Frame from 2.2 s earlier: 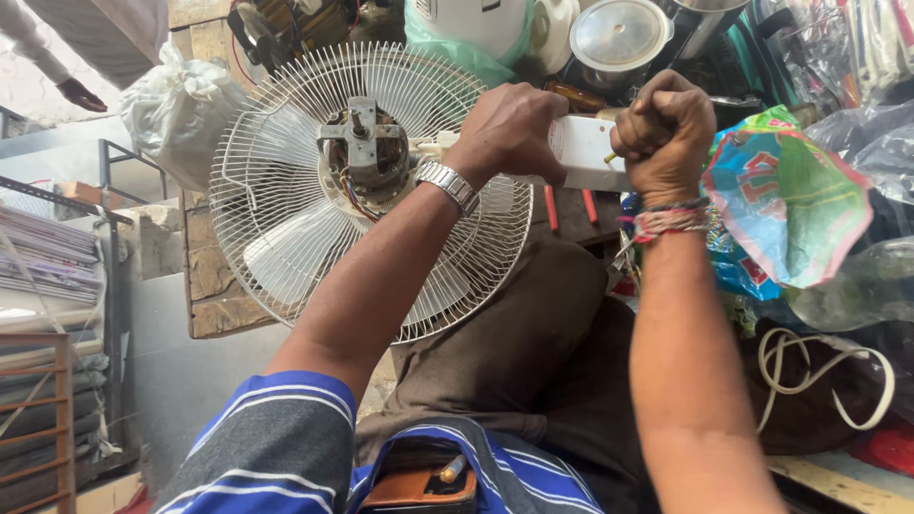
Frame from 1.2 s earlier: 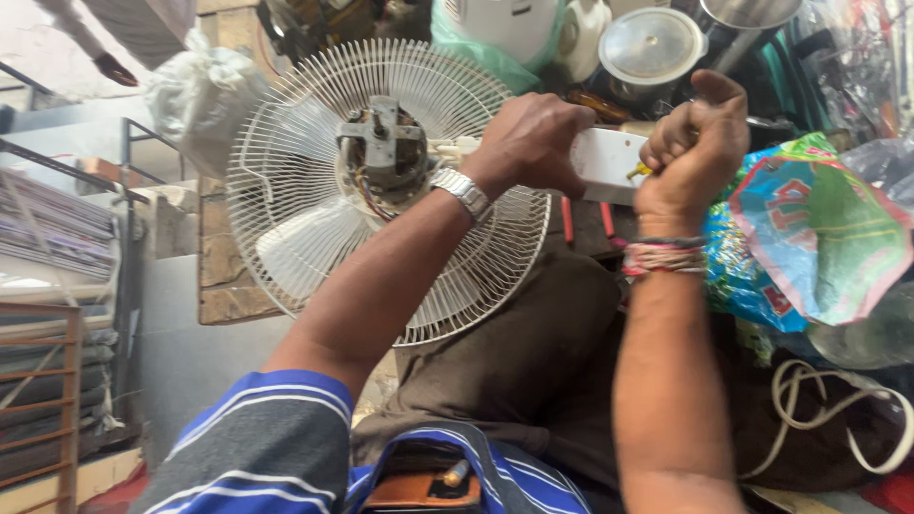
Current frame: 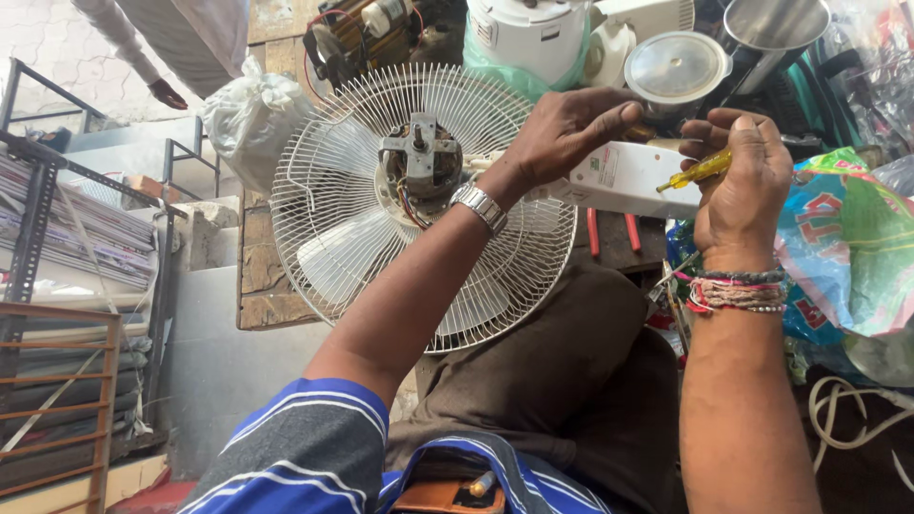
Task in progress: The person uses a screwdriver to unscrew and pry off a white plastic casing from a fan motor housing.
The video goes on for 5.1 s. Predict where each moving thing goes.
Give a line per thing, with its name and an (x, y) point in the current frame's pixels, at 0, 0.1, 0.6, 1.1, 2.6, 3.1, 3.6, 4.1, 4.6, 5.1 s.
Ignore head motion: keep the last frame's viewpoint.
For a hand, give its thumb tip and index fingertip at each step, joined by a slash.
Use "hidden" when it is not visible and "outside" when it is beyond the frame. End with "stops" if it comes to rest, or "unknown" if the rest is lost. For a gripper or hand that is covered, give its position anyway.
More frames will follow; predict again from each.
yellow screwdriver: (700, 170) (701, 168) (703, 167) (702, 174) (679, 190) (682, 183) (689, 175) (686, 177) (690, 176) (679, 175)
left hand: (631, 115)/(636, 103) (632, 115)/(635, 106) (644, 134)/(625, 107) (614, 212)/(634, 145) (604, 209)/(620, 164) (609, 209)/(624, 157) (606, 210)/(624, 158) (605, 212)/(620, 160) (607, 209)/(625, 153) (612, 199)/(630, 142)
right hand: (745, 116)/(721, 115) (746, 116)/(721, 117) (750, 118)/(722, 116) (750, 125)/(718, 126) (687, 171)/(701, 166) (696, 156)/(738, 162) (676, 178)/(681, 154) (689, 183)/(677, 173) (689, 187)/(678, 184) (676, 162)/(687, 149)

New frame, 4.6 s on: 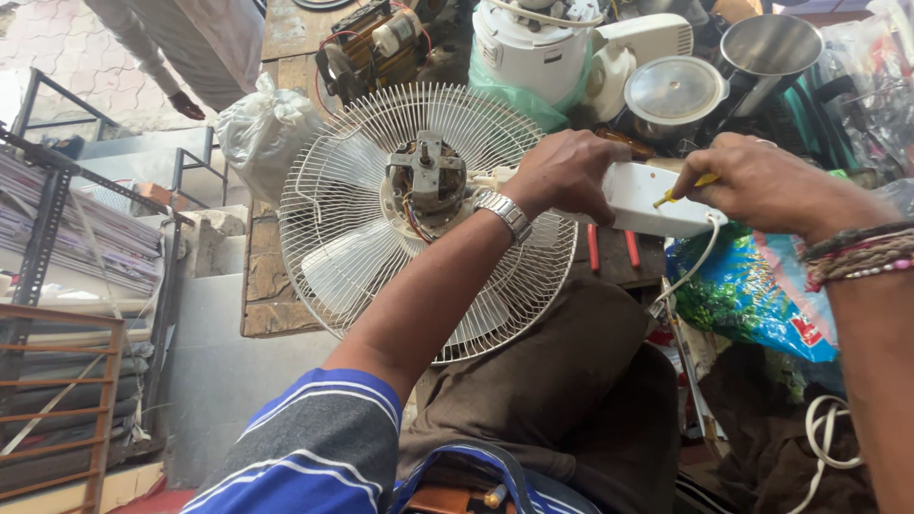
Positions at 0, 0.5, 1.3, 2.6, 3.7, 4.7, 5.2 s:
yellow screwdriver: (685, 188) (673, 188) (677, 191) (680, 189) (678, 188) (686, 185) (701, 177)
right hand: (684, 199)/(674, 196) (671, 175)/(682, 163) (695, 151)/(719, 150) (694, 164)/(704, 154) (688, 159)/(723, 155) (678, 189)/(668, 186) (722, 177)/(710, 169)

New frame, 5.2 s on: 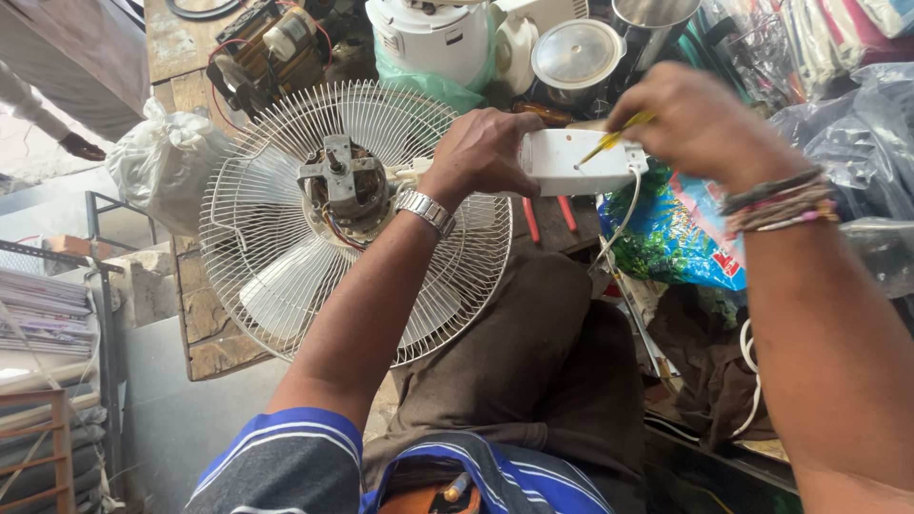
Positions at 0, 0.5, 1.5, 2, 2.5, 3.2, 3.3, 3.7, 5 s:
yellow screwdriver: (611, 138) (674, 121) (670, 124) (663, 126) (661, 133) (675, 117) stops
left hand: (534, 185)/(537, 135) (532, 187)/(536, 130) (532, 190)/(537, 135) (529, 190)/(537, 134) (528, 195)/(531, 147) (533, 192)/(536, 140) (532, 194)/(535, 139) (534, 196)/(534, 136) (496, 135)/(528, 136)
right hand: (629, 136)/(617, 130) (677, 112)/(678, 106) (672, 108)/(690, 85) (647, 120)/(661, 110) (700, 91)/(694, 79) (711, 125)/(657, 128) (687, 137)/(648, 135) (693, 141)/(647, 144) (662, 141)/(649, 135)

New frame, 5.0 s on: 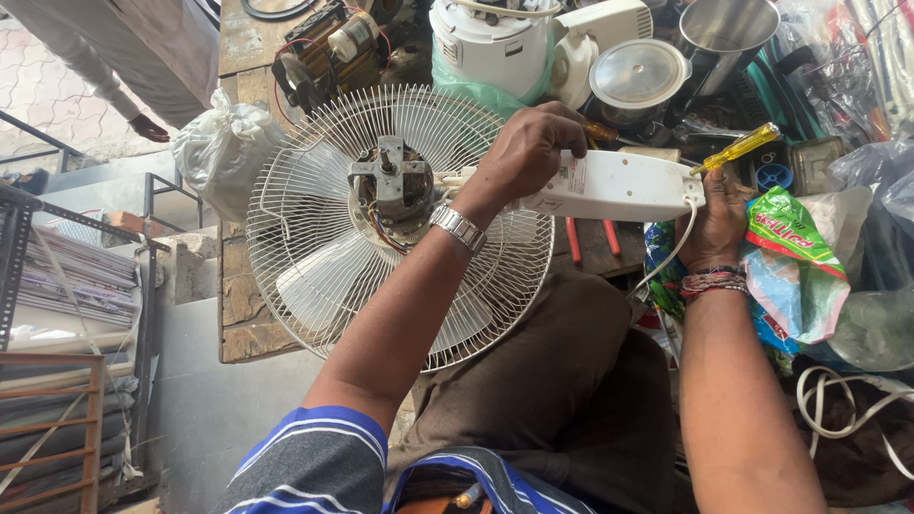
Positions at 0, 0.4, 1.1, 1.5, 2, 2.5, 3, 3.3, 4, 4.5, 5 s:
left hand: (547, 150)/(579, 154) (552, 151)/(573, 157) (554, 156)/(585, 173) (553, 141)/(575, 148) (561, 152)/(584, 170) (567, 142)/(574, 142) (576, 139)/(560, 136) (579, 140)/(560, 140) (600, 157)/(585, 64) (532, 134)/(555, 141) (530, 130)/(554, 138)

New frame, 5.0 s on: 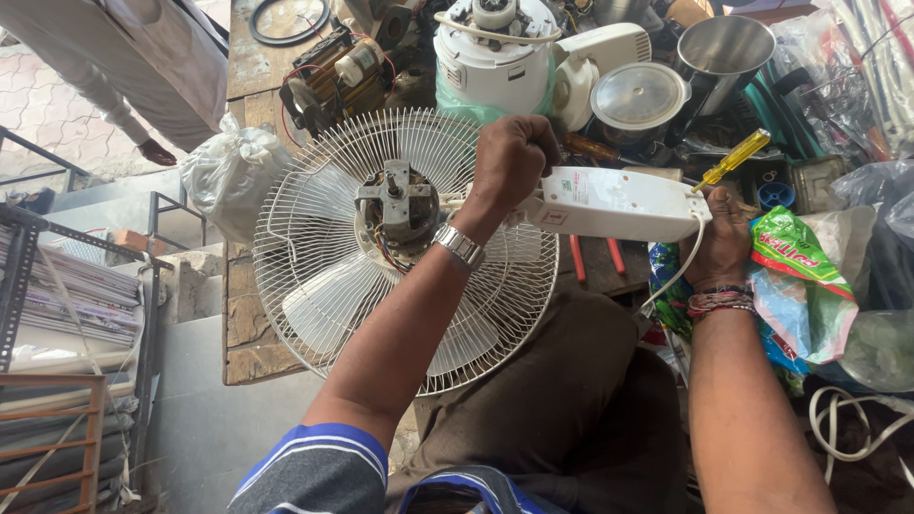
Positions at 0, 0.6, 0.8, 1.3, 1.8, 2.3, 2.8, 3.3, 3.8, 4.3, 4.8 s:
yellow screwdriver: (734, 157) (734, 157) (734, 157) (734, 157) (734, 166) (708, 175) (693, 194) (701, 193) (719, 183) (720, 183) (706, 188)
left hand: (534, 151)/(557, 158) (554, 113)/(561, 146) (542, 126)/(557, 140) (588, 139)/(571, 152) (582, 150)/(568, 154) (578, 145)/(567, 148) (578, 142)/(569, 146) stops
right hand: (724, 189)/(701, 187) (725, 189)/(701, 186) (726, 188)/(701, 186) (712, 188)/(702, 187) (783, 120)/(773, 112) (736, 133)/(732, 128) (744, 138)/(731, 146) (743, 141)/(738, 134) (770, 137)/(761, 138) (727, 126)/(723, 150) (724, 181)/(724, 173)

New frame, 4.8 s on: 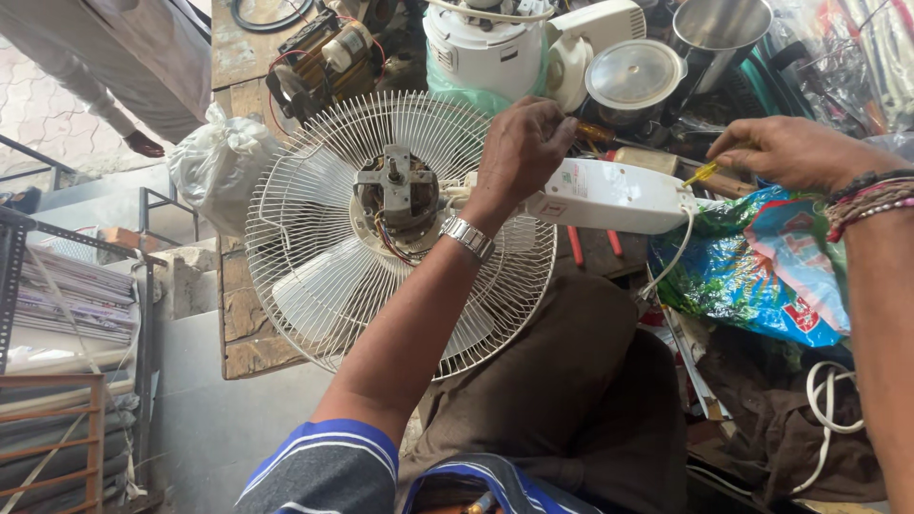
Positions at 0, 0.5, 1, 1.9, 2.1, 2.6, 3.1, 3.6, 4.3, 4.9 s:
yellow screwdriver: (706, 170) (708, 168) (709, 167) (719, 163) (709, 169) (719, 163) (708, 167) (714, 161) stops
right hand: (724, 162)/(723, 155) (710, 149)/(738, 158) (713, 156)/(733, 143) (716, 147)/(752, 143) (716, 159)/(760, 175) (733, 162)/(724, 143) (722, 160)/(719, 152) (711, 147)/(743, 162) (725, 136)/(745, 140) (721, 144)/(737, 144)

